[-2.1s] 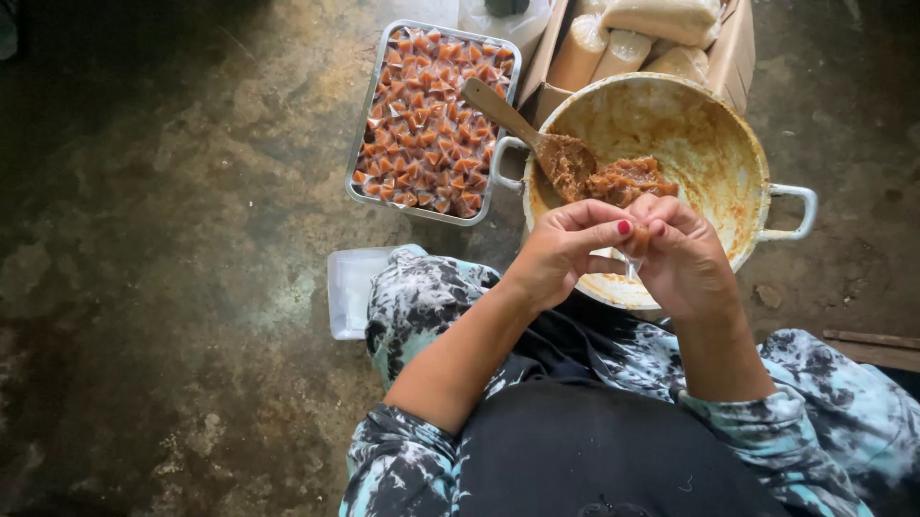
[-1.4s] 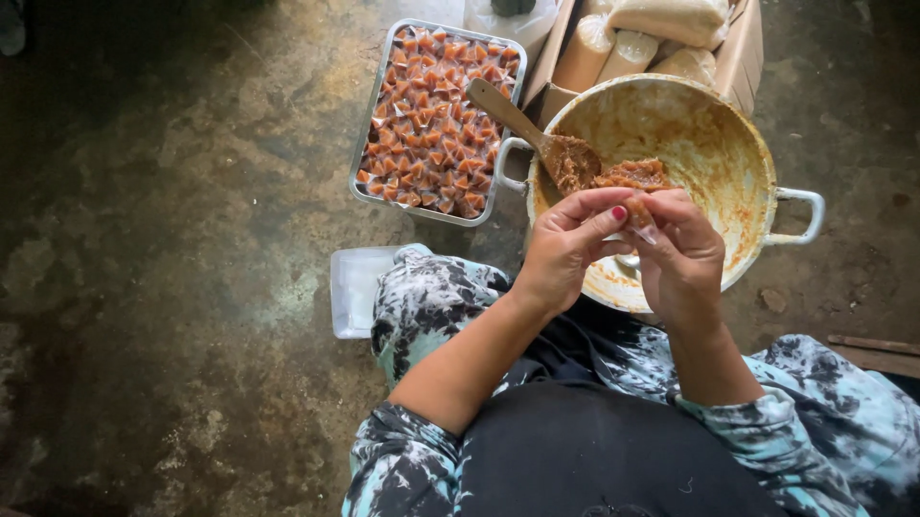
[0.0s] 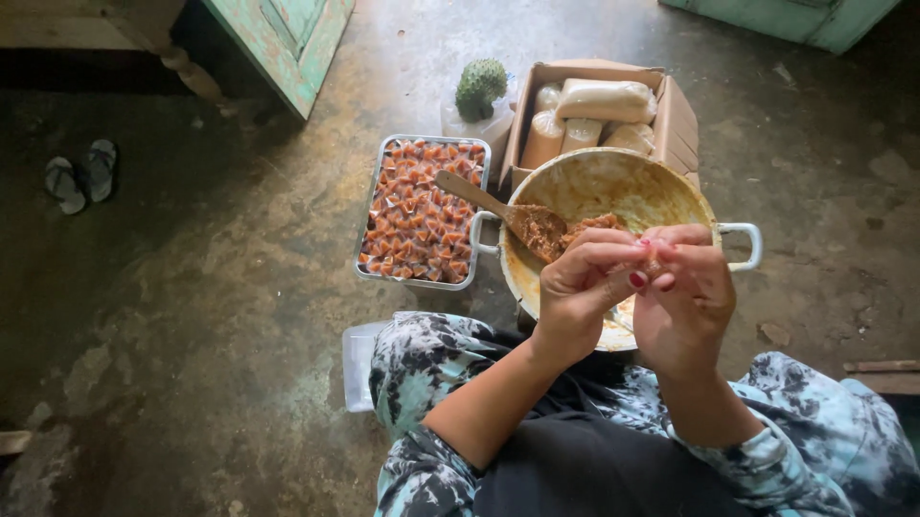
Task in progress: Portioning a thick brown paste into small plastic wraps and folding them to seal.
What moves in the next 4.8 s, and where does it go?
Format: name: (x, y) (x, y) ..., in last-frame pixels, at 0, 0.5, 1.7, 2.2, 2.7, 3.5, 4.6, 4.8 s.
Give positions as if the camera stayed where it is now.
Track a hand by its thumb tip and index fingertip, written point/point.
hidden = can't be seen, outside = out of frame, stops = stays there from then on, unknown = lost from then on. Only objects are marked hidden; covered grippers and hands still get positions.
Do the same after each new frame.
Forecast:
small plastic wrap with brown paste: (651, 263) (636, 252) (625, 255) (622, 252) (626, 253) (622, 261) (616, 233) (611, 229)
left hand: (645, 274)/(640, 249) (625, 263)/(626, 243) (622, 272)/(615, 247) (616, 269)/(614, 250) (622, 271)/(618, 245) (611, 257)/(594, 215) (601, 240)/(607, 225) (603, 241)/(605, 223)
right hand: (662, 276)/(662, 252) (649, 260)/(648, 251) (633, 267)/(638, 262) (630, 266)/(632, 259) (635, 266)/(633, 255) (646, 256)/(629, 245) (618, 236)/(625, 217) (621, 225)/(621, 224)

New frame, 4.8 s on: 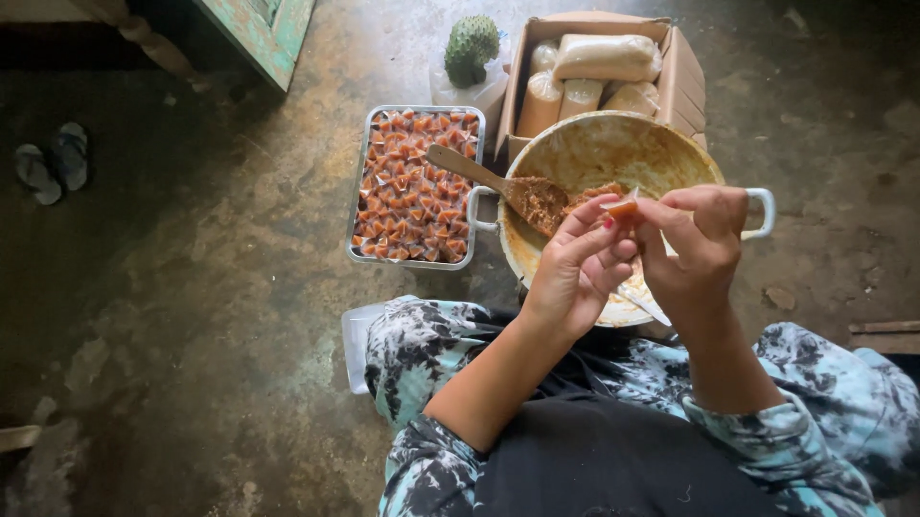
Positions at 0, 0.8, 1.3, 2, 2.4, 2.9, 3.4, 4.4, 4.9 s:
small plastic wrap with brown paste: (622, 208) (626, 227) (638, 219) (646, 239) (648, 247) (641, 247) (648, 247) (642, 249) (478, 220)
left hand: (613, 221)/(615, 200) (611, 224)/(613, 219) (604, 218)/(618, 206) (638, 256)/(632, 227) (641, 262)/(639, 240) (612, 244)/(629, 233) (644, 264)/(637, 239) (636, 264)/(632, 247) (464, 219)/(466, 207)
right hand: (634, 203)/(635, 203) (654, 212)/(642, 221) (665, 196)/(657, 209) (661, 246)/(659, 242) (654, 257)/(655, 249) (660, 247)/(658, 235) (657, 260)/(658, 247) (653, 263)/(655, 258) (690, 237)/(700, 211)

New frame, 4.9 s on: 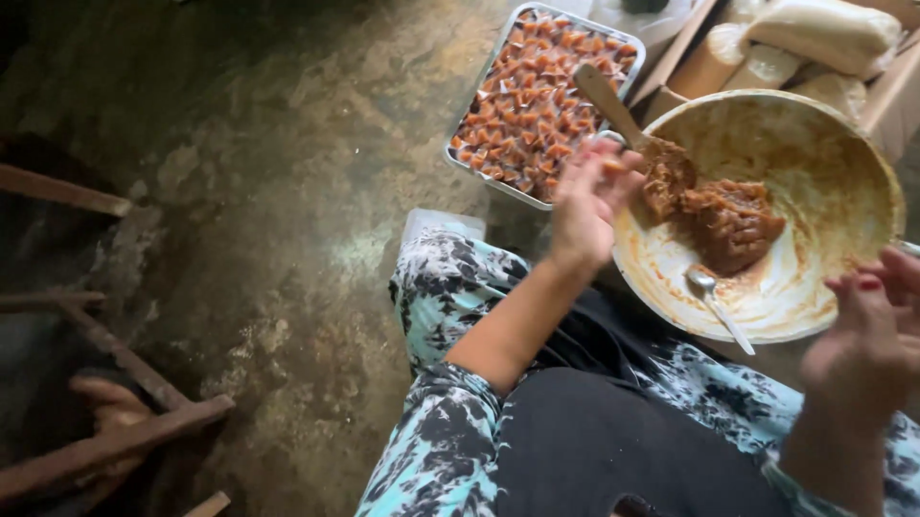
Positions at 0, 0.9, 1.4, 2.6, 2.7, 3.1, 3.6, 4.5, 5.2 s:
small metal spoon: (719, 309) (719, 309) (715, 278) (703, 216) (700, 221) (695, 231) (699, 229) (697, 252) (710, 250)
left hand: (598, 159)/(606, 146) (550, 147)/(580, 156) (635, 308)/(629, 312) (646, 309)/(635, 322) stops
right hand: (858, 277)/(890, 253) (762, 306)/(763, 292) (712, 302)/(728, 300) (712, 249)/(704, 226) (708, 255)/(701, 233) (705, 265)/(698, 240) (708, 262)/(701, 238) (712, 267)/(706, 265) (720, 271)/(721, 277)

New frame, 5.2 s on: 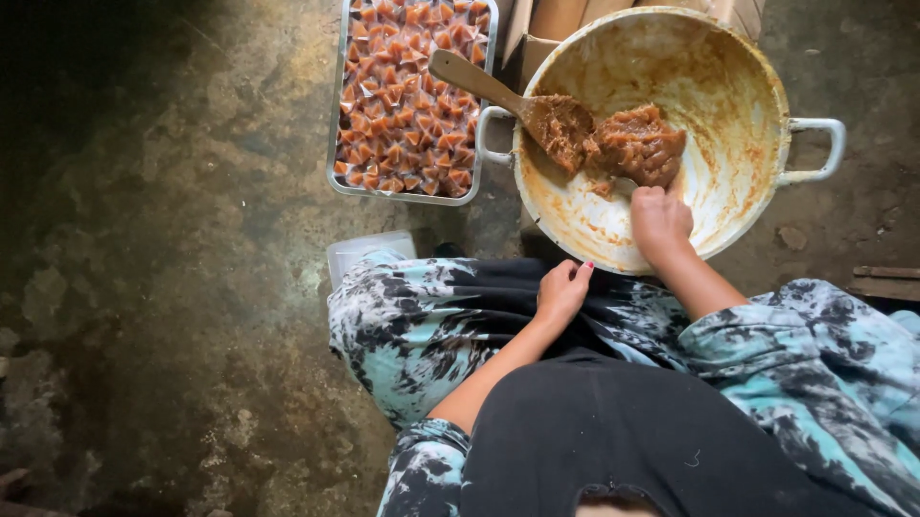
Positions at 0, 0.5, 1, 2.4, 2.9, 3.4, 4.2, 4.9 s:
small metal spoon: (627, 188) (610, 192) (603, 182) (613, 203) (613, 201) (613, 216) (627, 203) (648, 196)
left hand: (589, 265)/(586, 278) (588, 265)/(584, 279) (589, 265)/(585, 275) (591, 267)/(584, 273) (591, 268)/(583, 275) (591, 266)/(583, 274) (591, 267)/(581, 275) (571, 351)/(572, 345)
right hand: (643, 203)/(645, 207) (638, 212)/(621, 206) (628, 204)/(615, 193) (643, 231)/(627, 218) (628, 215)/(619, 198) (629, 228)/(623, 228) (655, 216)/(635, 205) (682, 221)/(658, 201)

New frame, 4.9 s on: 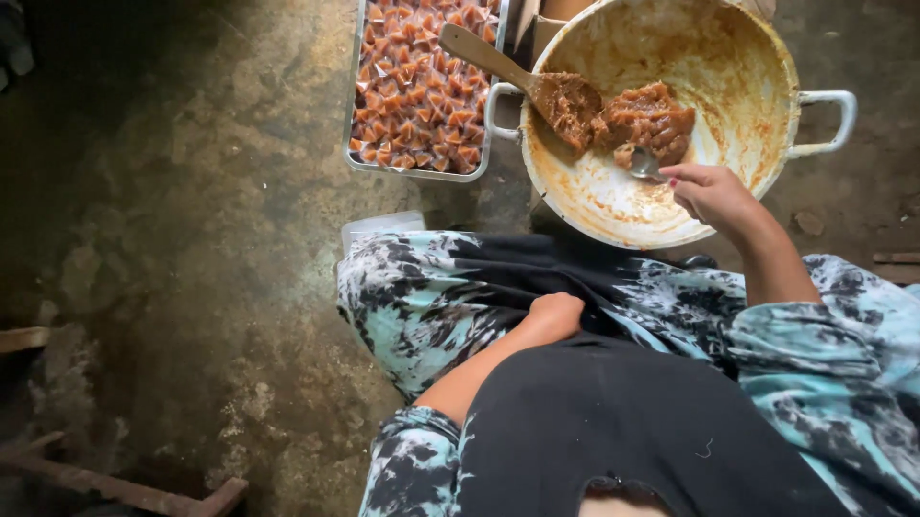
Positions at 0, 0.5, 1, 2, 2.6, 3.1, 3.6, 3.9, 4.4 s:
small metal spoon: (650, 169) (683, 187) (690, 191) (709, 190) (663, 178) (647, 185) (648, 187) (653, 181) (651, 174)
small plastic wrap with brown paste: hidden hidden hidden (584, 213) (613, 171) (611, 168) (608, 168) (605, 169) (601, 171)
left hand: (573, 326)/(575, 321) (591, 313)/(601, 302) (574, 328)/(594, 317) (575, 206)/(591, 206) (614, 187)/(610, 136) (618, 187)/(602, 143) (610, 190)/(595, 147) (604, 191)/(587, 149) (598, 190)/(580, 143)
right hand: (683, 193)/(661, 175) (702, 214)/(691, 196) (707, 216)/(696, 200) (724, 223)/(708, 201) (678, 217)/(673, 187) (659, 213)/(658, 187) (654, 214)/(657, 188) (665, 208)/(666, 181) (672, 199)/(668, 177)

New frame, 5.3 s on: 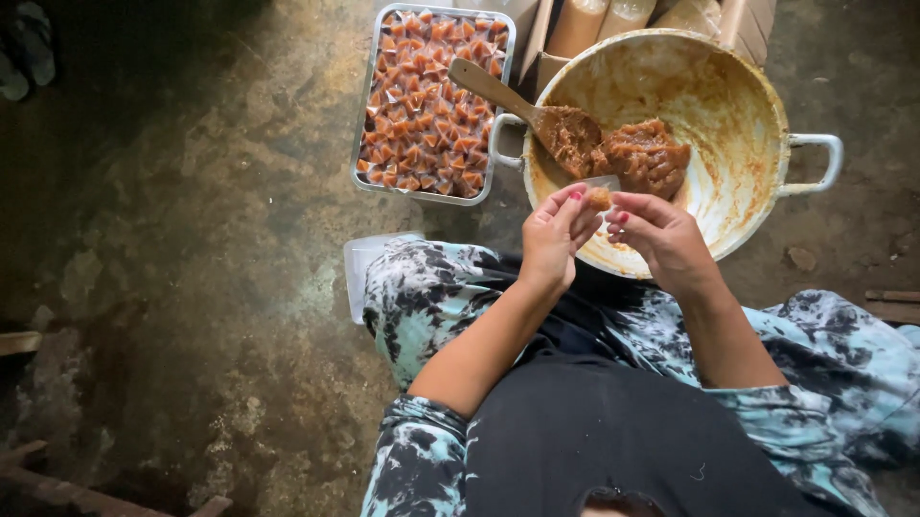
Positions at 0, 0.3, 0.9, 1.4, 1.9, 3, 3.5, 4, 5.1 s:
small plastic wrap with brown paste: (599, 197) (612, 215) (627, 206) (618, 195) (665, 214) (651, 241) (674, 219) (686, 210) (683, 188)
left hand: (578, 195)/(583, 187) (594, 204)/(597, 200) (624, 224)/(628, 185) (623, 204)/(617, 177) (665, 222)/(662, 188) (681, 261)/(684, 219) (660, 211)/(669, 178) (677, 194)/(680, 190) (669, 176)/(676, 160)
right hand: (620, 219)/(617, 198) (631, 224)/(626, 202) (656, 214)/(645, 171) (634, 218)/(642, 208) (682, 213)/(695, 213) (698, 235)/(646, 170) (705, 215)/(705, 206) (712, 191)/(701, 198) (696, 198)/(701, 170)

